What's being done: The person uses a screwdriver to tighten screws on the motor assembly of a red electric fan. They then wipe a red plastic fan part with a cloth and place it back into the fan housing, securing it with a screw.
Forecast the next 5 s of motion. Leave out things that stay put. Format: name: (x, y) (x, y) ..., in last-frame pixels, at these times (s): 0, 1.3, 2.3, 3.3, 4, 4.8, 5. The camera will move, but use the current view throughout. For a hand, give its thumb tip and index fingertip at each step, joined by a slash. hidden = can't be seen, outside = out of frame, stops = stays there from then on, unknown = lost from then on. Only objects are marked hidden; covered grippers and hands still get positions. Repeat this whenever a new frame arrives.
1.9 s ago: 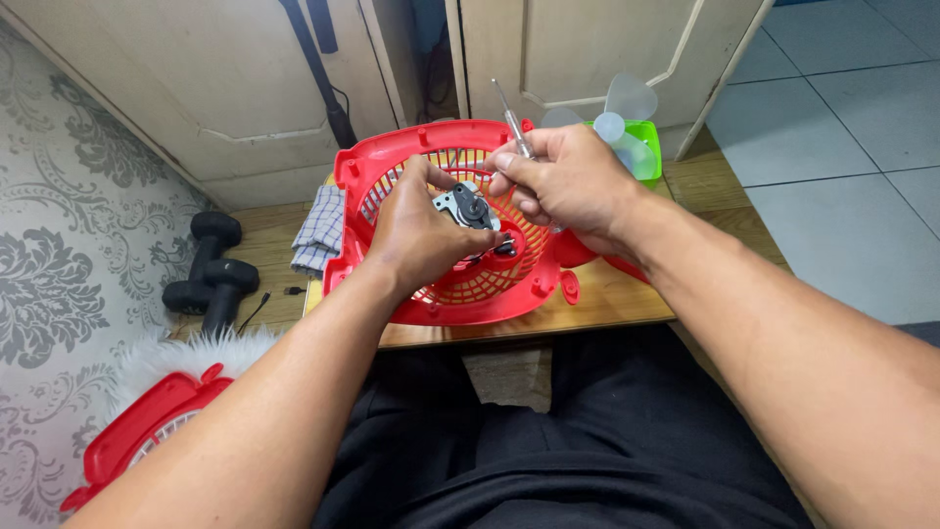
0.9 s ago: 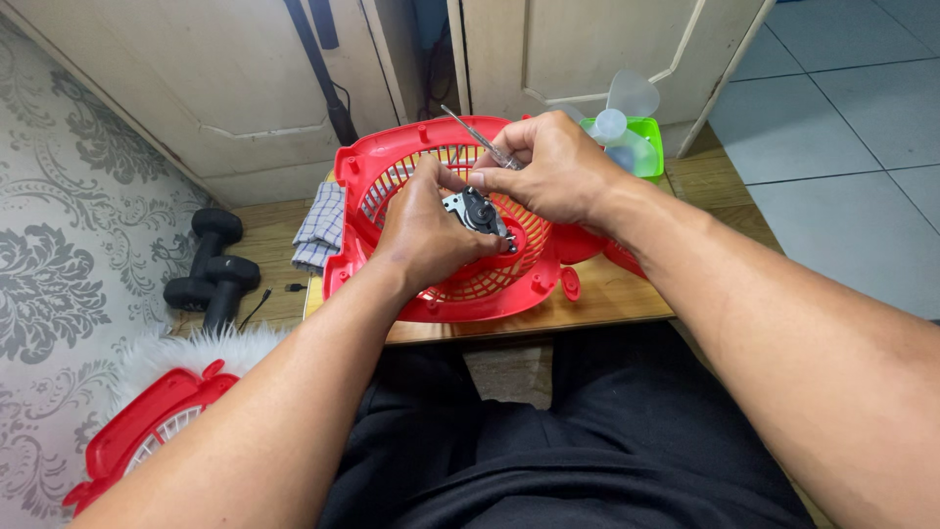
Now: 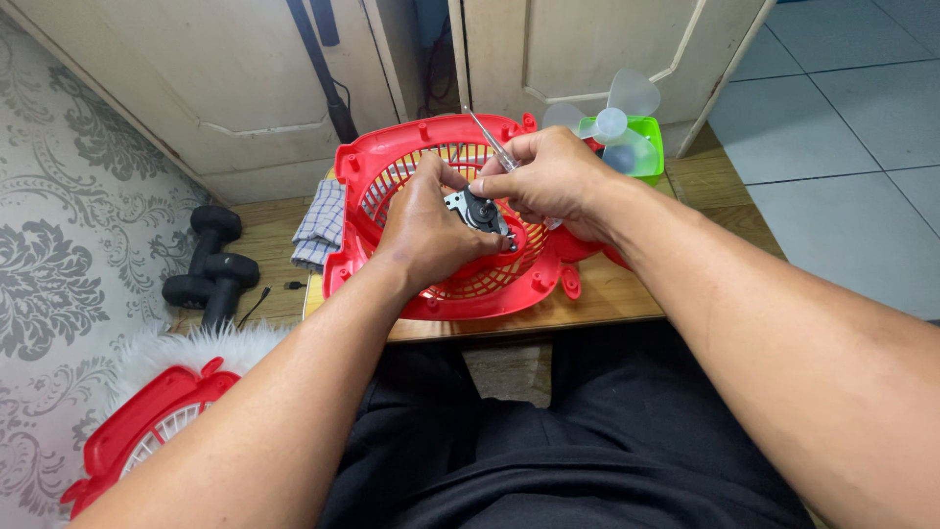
clear-handled screwdriver: (498, 150) (518, 188) (527, 185) (530, 178) (527, 183) (514, 197) (520, 178)
metal fan motor: (476, 212) (471, 211) (474, 226) (473, 223) (475, 214) (464, 216) (459, 225)
left hand: (506, 246)/(455, 187) (493, 222)/(452, 183) (455, 191)/(452, 184) (449, 183)/(461, 176) (476, 199)/(486, 216) (475, 207)/(480, 204) (480, 223)/(465, 201)
right hand: (475, 190)/(487, 187) (487, 208)/(496, 225) (492, 204)/(508, 228) (490, 199)/(506, 222) (493, 199)/(502, 220) (486, 204)/(495, 224) (525, 218)/(534, 233)

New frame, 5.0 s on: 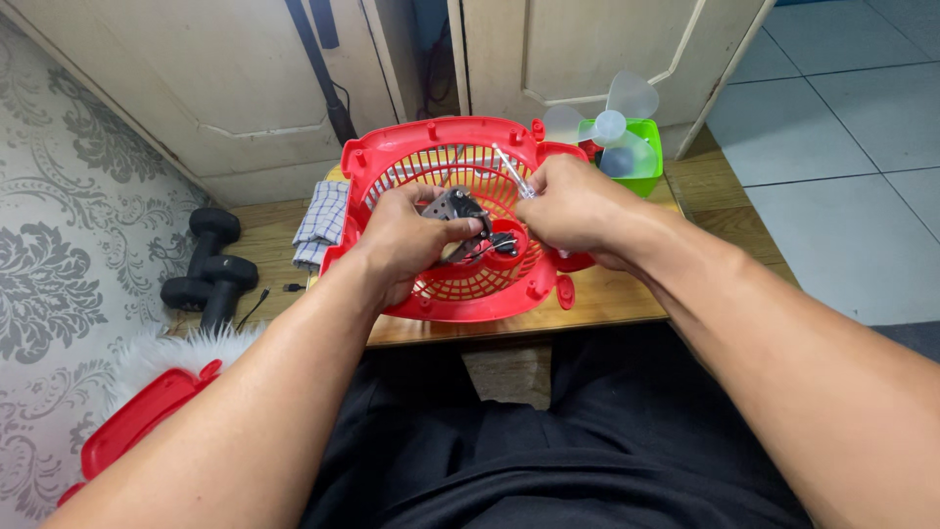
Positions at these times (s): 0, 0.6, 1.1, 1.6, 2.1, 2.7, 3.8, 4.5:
clear-handled screwdriver: (517, 176) (537, 198) (534, 200) (512, 211) (516, 208) (512, 214) (508, 217) (523, 220)
right hand: (522, 216)/(531, 231) (534, 199)/(539, 187) (527, 202)/(531, 188) (526, 205)/(540, 225) (530, 204)/(554, 233) (521, 202)/(552, 241) (522, 217)/(532, 249) (516, 224)/(533, 209)

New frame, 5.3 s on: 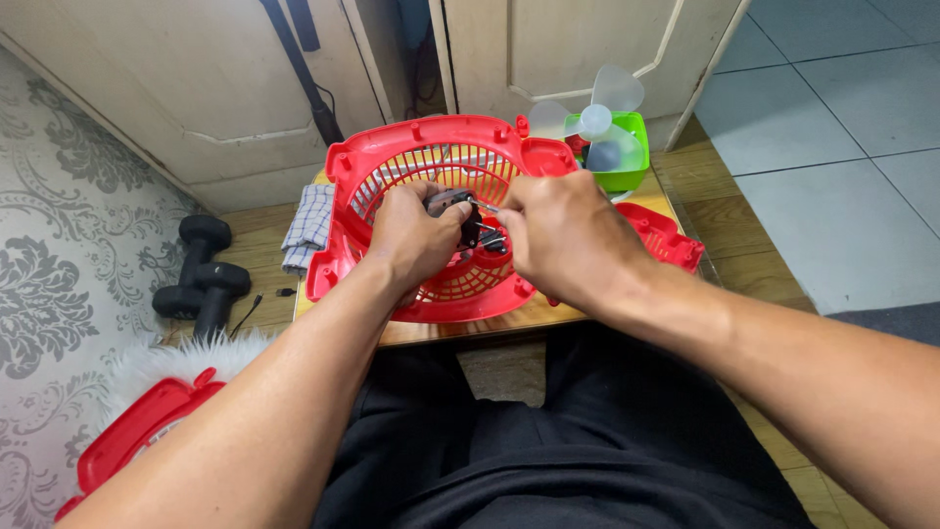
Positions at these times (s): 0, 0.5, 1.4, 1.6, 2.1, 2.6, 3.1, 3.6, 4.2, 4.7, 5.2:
clear-handled screwdriver: (491, 207) (495, 203) (494, 211) (498, 208) (495, 205) (517, 221) (507, 213) (514, 208) (502, 207) (495, 199) (524, 209)
metal fan motor: (455, 213) (453, 208) (460, 215) (462, 212) (463, 210) (464, 214) (466, 212) (471, 206) (467, 208) (472, 203) (473, 201)
left hand: (469, 206)/(453, 202) (466, 202)/(453, 195) (469, 210)/(458, 202) (471, 208)/(462, 200) (472, 204)/(462, 198) (472, 206)/(462, 200) (473, 205)/(463, 198) (477, 201)/(469, 193) (475, 201)/(466, 191) (481, 198)/(471, 187) (480, 197)/(468, 183)
right hand: (506, 214)/(508, 216) (504, 213)/(516, 211) (500, 217)/(513, 233) (523, 225)/(525, 226) (515, 218)/(520, 222) (522, 223)/(526, 217) (512, 205)/(505, 223) (518, 198)/(507, 201) (513, 207)/(510, 226) (507, 209)/(502, 198) (519, 191)/(517, 196)

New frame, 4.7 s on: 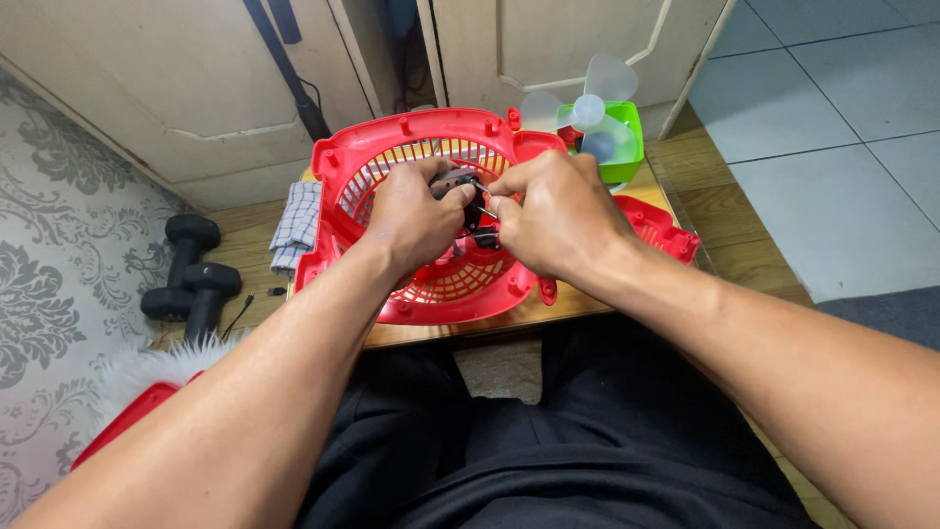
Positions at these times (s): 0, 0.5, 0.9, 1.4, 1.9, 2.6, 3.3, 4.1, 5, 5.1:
clear-handled screwdriver: (485, 190) (515, 199) (484, 189) (500, 194) (512, 199) (600, 196) hidden hidden hidden hidden
metal fan motor: (461, 194) (463, 192) (459, 195) (458, 192) (454, 194) (437, 202) (436, 206) (436, 222) (437, 239) (437, 240)
left hand: (471, 189)/(460, 177) (469, 187)/(457, 173) (467, 190)/(456, 176) (462, 184)/(454, 171) (465, 188)/(459, 187) (422, 167)/(438, 175) (431, 168)/(445, 176) (337, 210)/(321, 217) (351, 214)/(334, 225) (348, 219)/(334, 226)
right hand: (497, 200)/(491, 188) (509, 180)/(508, 185) (503, 202)/(504, 207) (508, 189)/(503, 195) (512, 185)/(499, 196) (611, 190)/(615, 171) (454, 242)/(437, 186) (453, 258)/(436, 205) (460, 269)/(439, 212) (460, 269)/(440, 214)

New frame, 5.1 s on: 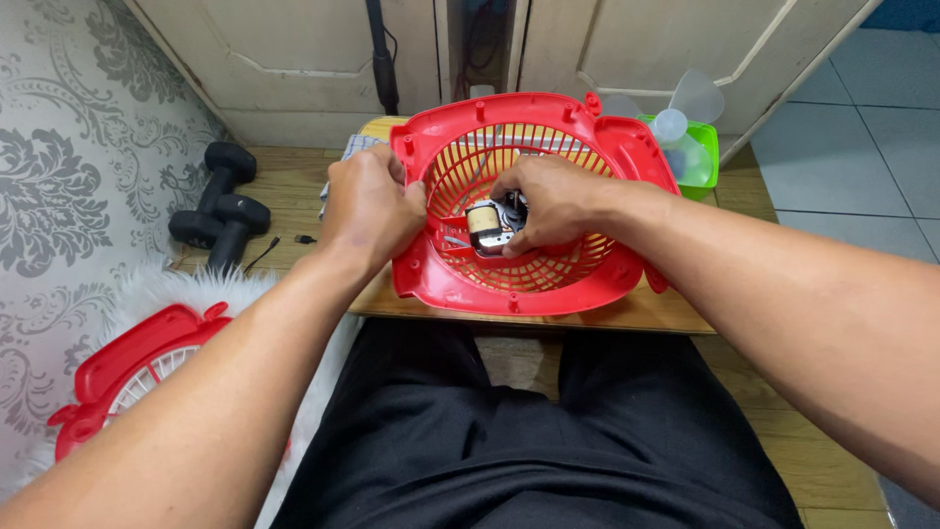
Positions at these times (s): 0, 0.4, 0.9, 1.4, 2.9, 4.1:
metal fan motor: (495, 223) (496, 227) (495, 228) (503, 232) (520, 240) (521, 247)
left hand: (415, 183)/(399, 188) (415, 184)/(404, 181) (416, 189)/(403, 180) (404, 151)/(379, 167) (499, 256)/(490, 206) (500, 261)/(498, 216)
right hand: (511, 257)/(499, 198) (519, 256)/(502, 203) (520, 258)/(499, 215) (630, 194)/(688, 134) (547, 258)/(535, 210) (545, 265)/(535, 221)

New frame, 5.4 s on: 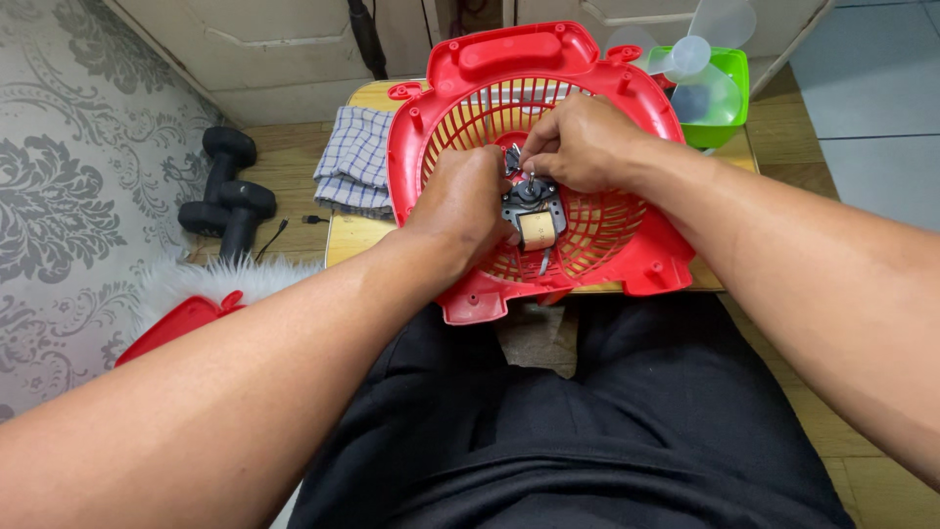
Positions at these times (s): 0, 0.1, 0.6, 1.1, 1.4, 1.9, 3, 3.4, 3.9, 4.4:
clear-handled screwdriver: (714, 210) (714, 210) (714, 210) (714, 210) (714, 210) (714, 210) (594, 156) (584, 151) (557, 155) (556, 148)
left hand: (513, 238)/(500, 186) (514, 239)/(501, 189) (512, 239)/(500, 189) (509, 242)/(498, 188) (510, 239)/(499, 188) (508, 218)/(510, 173) (534, 206)/(532, 176) (533, 204)/(531, 175) (532, 198)/(515, 187) (527, 192)/(513, 182)
right hand: (532, 169)/(528, 162) (535, 167)/(522, 160) (566, 174)/(553, 156) (551, 198)/(552, 180) (550, 197)/(549, 178) (730, 196)/(730, 180) (622, 151)/(597, 136) (612, 146)/(583, 138) (577, 143)/(566, 149) (571, 142)/(566, 140)

